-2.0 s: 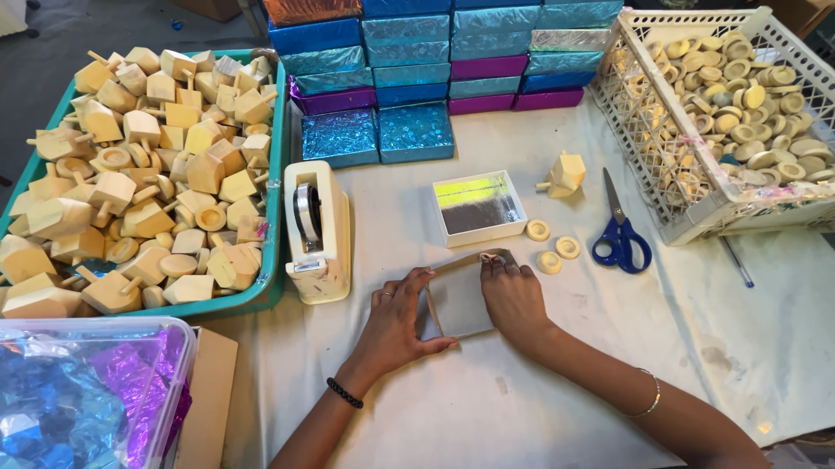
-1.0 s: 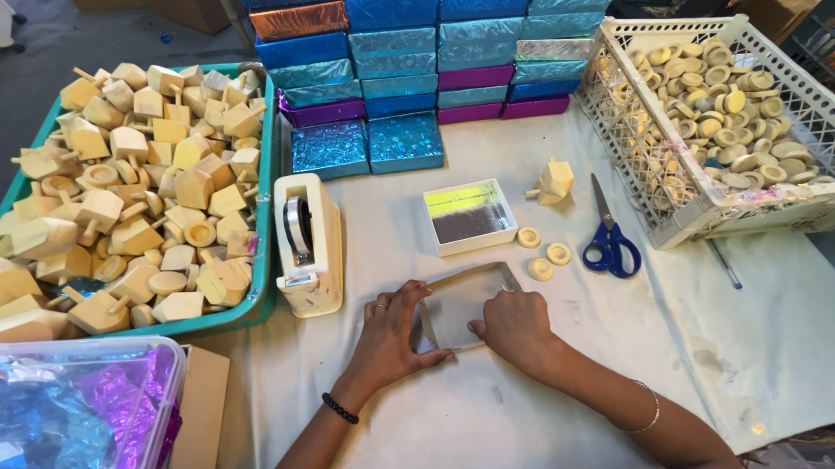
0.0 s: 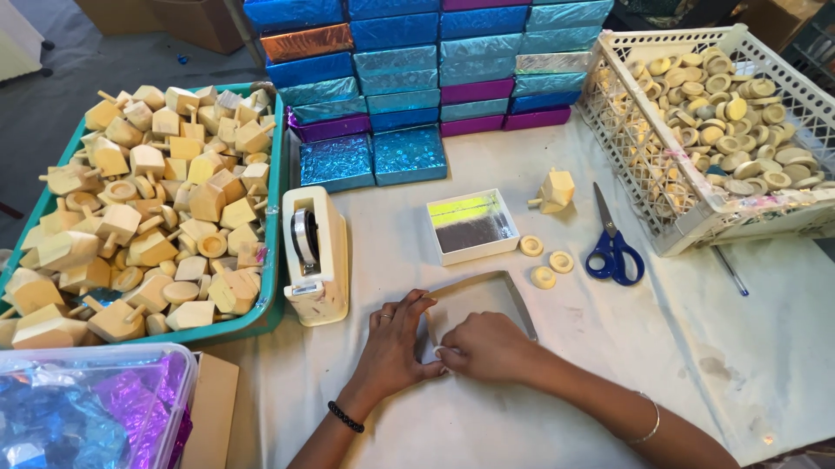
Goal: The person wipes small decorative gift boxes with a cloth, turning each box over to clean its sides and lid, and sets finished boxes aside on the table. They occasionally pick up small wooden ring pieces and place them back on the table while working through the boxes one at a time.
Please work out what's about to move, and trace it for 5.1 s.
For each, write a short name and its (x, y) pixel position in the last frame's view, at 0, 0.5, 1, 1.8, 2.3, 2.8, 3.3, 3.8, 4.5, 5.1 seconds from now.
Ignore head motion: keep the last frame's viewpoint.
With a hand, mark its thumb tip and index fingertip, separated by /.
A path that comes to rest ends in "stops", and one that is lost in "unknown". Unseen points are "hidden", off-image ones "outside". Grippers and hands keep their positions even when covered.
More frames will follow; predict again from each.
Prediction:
brown cardboard box lid: (476, 313) (477, 313) (473, 307) (468, 320) (472, 321) (468, 314) (465, 315) (464, 316) (472, 314) (433, 276)
pale pink cloth: (437, 354) (439, 331) (442, 333) (451, 297) (482, 315) (449, 313) (440, 325) (455, 302) (440, 336) (503, 253)
left hand: (443, 367)/(430, 301) (452, 366)/(426, 292) (448, 366)/(430, 296) (450, 367)/(432, 302) (450, 368)/(433, 304) (451, 367)/(423, 295) (450, 366)/(423, 294) (450, 366)/(424, 298) (451, 368)/(426, 297) (435, 334)/(393, 294)
right hand: (445, 352)/(465, 359) (447, 327)/(434, 312) (479, 348)/(459, 354) (471, 301)/(475, 294) (466, 286)/(483, 285) (451, 349)/(446, 338) (454, 329)/(433, 323) (472, 311)/(459, 303) (448, 345)/(440, 343) (521, 240)/(517, 229)

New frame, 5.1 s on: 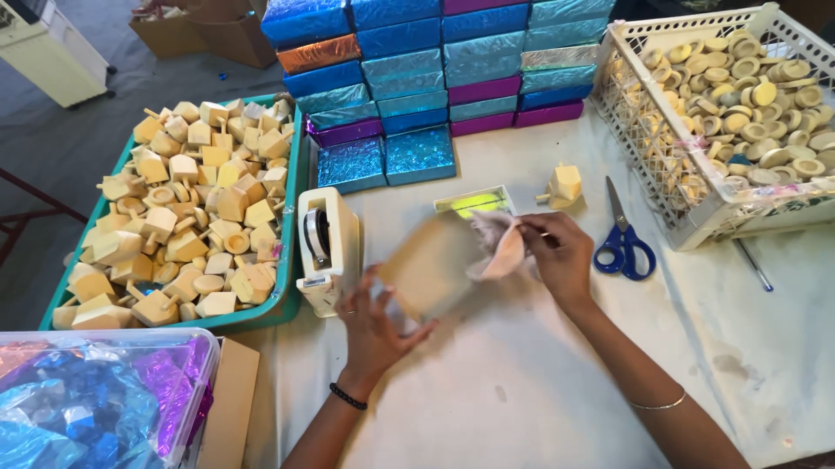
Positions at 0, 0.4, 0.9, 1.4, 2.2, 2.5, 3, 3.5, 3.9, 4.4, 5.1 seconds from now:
brown cardboard box lid: (431, 268) (386, 245) stops
white box with foil lining: (478, 218) (478, 218) (482, 261) (478, 297) (469, 290) (470, 290) (465, 286) (467, 284) (465, 290) (467, 288) (460, 287)
pale pink cloth: (500, 248) (514, 245) (514, 276) (440, 323) (493, 304) (462, 299) (493, 293) (443, 302) (476, 286) (485, 286) (495, 285)
left hand: (434, 324)/(390, 284) (439, 292)/(432, 250) (460, 278)/(461, 271) (464, 362)/(445, 299) (470, 328)/(441, 289) (460, 327)/(437, 288) (461, 324)/(436, 287) (452, 328)/(436, 288) (458, 323)/(436, 288) (464, 322)/(439, 289) (457, 313)/(434, 295)
right hand: (518, 235)/(514, 225) (533, 226)/(530, 213) (510, 256)/(514, 240) (446, 323)/(436, 293) (509, 262)/(496, 258) (461, 305)/(450, 280) (502, 266)/(489, 246) (456, 314)/(443, 278) (470, 299)/(465, 259) (486, 276)/(475, 251) (517, 267)/(492, 235)

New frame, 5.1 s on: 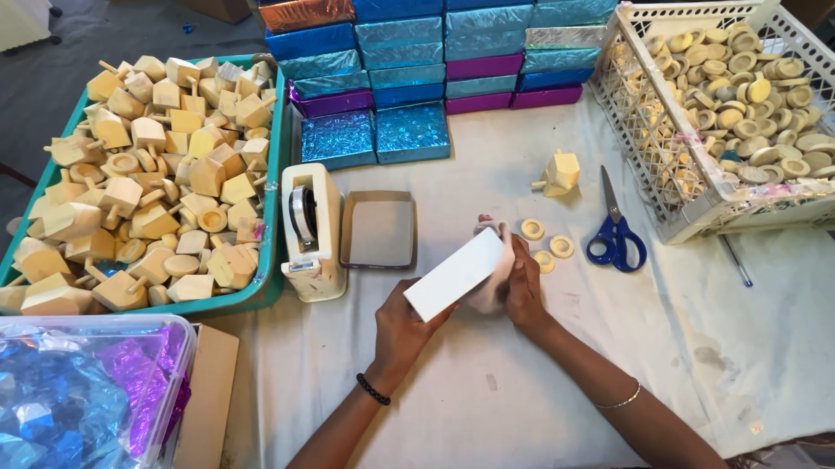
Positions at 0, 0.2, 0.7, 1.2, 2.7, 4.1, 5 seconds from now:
white box with foil lining: (455, 275) (458, 280) (449, 282) (479, 283) (478, 290) (494, 276) (482, 269)
pale pink cloth: (494, 276) (498, 275) (497, 279) (506, 275) (506, 290) (520, 286) (591, 191)
left hand: (452, 303)/(428, 283) (453, 304)/(430, 281) (454, 308)/(439, 285) (464, 312)/(476, 294) (478, 285)/(488, 292) (455, 258)/(453, 253) (495, 333)/(441, 251)
right hand: (521, 260)/(493, 223) (522, 254)/(495, 219) (524, 253)/(489, 223) (514, 240)/(473, 237) (491, 251)/(462, 245) (504, 238)/(469, 257) (630, 189)/(635, 185)

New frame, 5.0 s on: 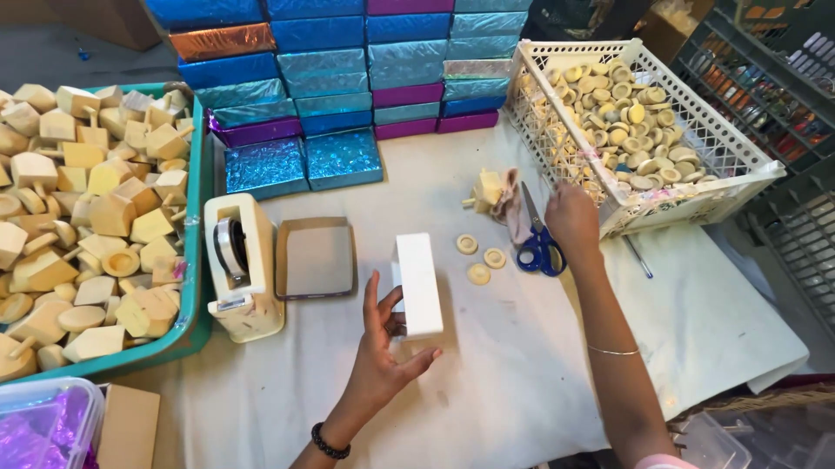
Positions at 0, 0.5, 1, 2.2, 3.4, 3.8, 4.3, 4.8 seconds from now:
white box with foil lining: (417, 285) (397, 285) (398, 288) (393, 284) (411, 304) (406, 305) (383, 304) (396, 288)
pale pink cloth: (513, 206) (513, 206) (513, 206) (516, 207) (422, 287) (416, 242) (411, 257) (439, 248)
blue-handled scissors: (538, 236) (554, 221) (497, 270) (585, 274) stops
left hand: (435, 346)/(375, 272) (404, 340)/(377, 295) (416, 336)/(379, 295) (406, 328)/(365, 302) (355, 305)/(372, 290) (335, 308)/(368, 302) (325, 302)/(362, 287) (352, 300)/(381, 286)
right hand: (544, 198)/(548, 195) (543, 211)/(549, 197) (480, 283)/(418, 271) (526, 211)/(536, 191) (379, 337)/(365, 289) (427, 264)/(419, 250) (420, 313)/(416, 258) (436, 296)/(442, 248)

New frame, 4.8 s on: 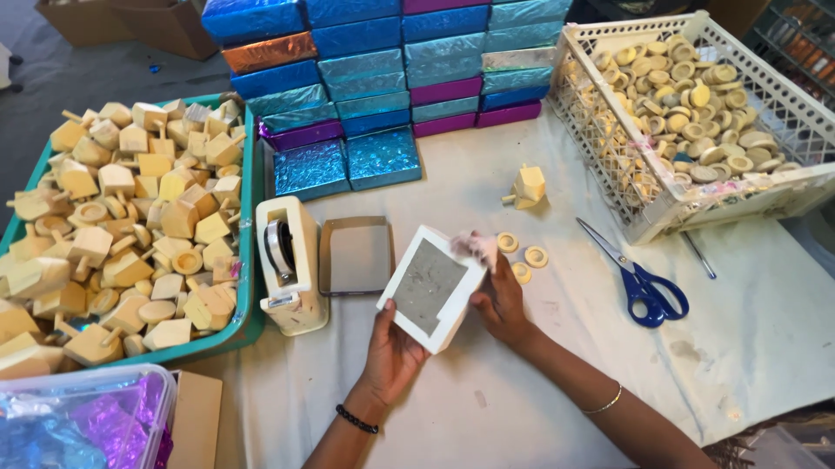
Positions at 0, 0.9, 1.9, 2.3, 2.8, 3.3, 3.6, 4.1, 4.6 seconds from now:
white box with foil lining: (432, 288) (414, 265) (392, 263) (449, 276) (455, 293) (444, 295) stops
pale pink cloth: (475, 248) (464, 233) (446, 257) (468, 243) (500, 222) (422, 293) (424, 320) (420, 322) (415, 289)
left hand: (388, 299)/(417, 285) (405, 304)/(432, 300) (403, 308)/(410, 291) (418, 331)/(418, 313) (409, 335)/(421, 312) (447, 345)/(404, 285) (443, 348)/(396, 274) stops
right hand: (472, 297)/(478, 247) (442, 301)/(455, 246) (441, 298)/(437, 270) (463, 286)/(461, 279) (527, 258)/(507, 214) (459, 293)/(439, 293) (445, 345)/(437, 334) (440, 355)/(434, 337) (432, 363)/(417, 299)

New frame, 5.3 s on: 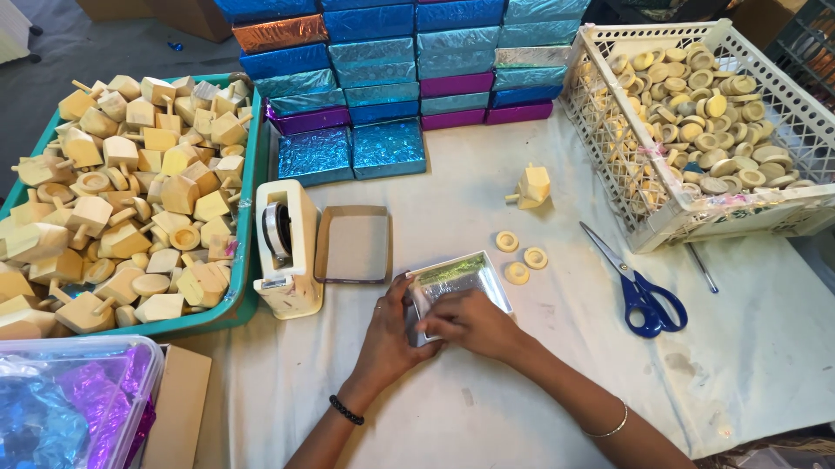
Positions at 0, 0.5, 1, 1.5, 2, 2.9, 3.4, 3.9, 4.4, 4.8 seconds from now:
white box with foil lining: (457, 296) (455, 297) (459, 296) (459, 294) (460, 294) (440, 289) (451, 288) stops
pale pink cloth: (425, 317) (430, 303) (434, 290) (460, 281) (447, 286) (418, 297) (416, 293) (410, 276) (441, 274) (439, 281)
left hand: (443, 347)/(407, 275) (446, 350)/(407, 276) (438, 345)/(406, 277) (435, 344)/(409, 281) (432, 341)/(411, 281) (433, 342)/(399, 277) (436, 343)/(409, 277) (436, 344)/(406, 280) (436, 345)/(405, 293) (437, 344)/(394, 278)
right hand: (426, 332)/(430, 325) (429, 304)/(426, 285) (418, 348)/(426, 302) (417, 341)/(467, 288) (418, 334)/(442, 331) (448, 303)/(434, 282) (436, 309)/(429, 307) (437, 302)/(423, 296) (452, 283)/(466, 275) (445, 284)/(460, 273)

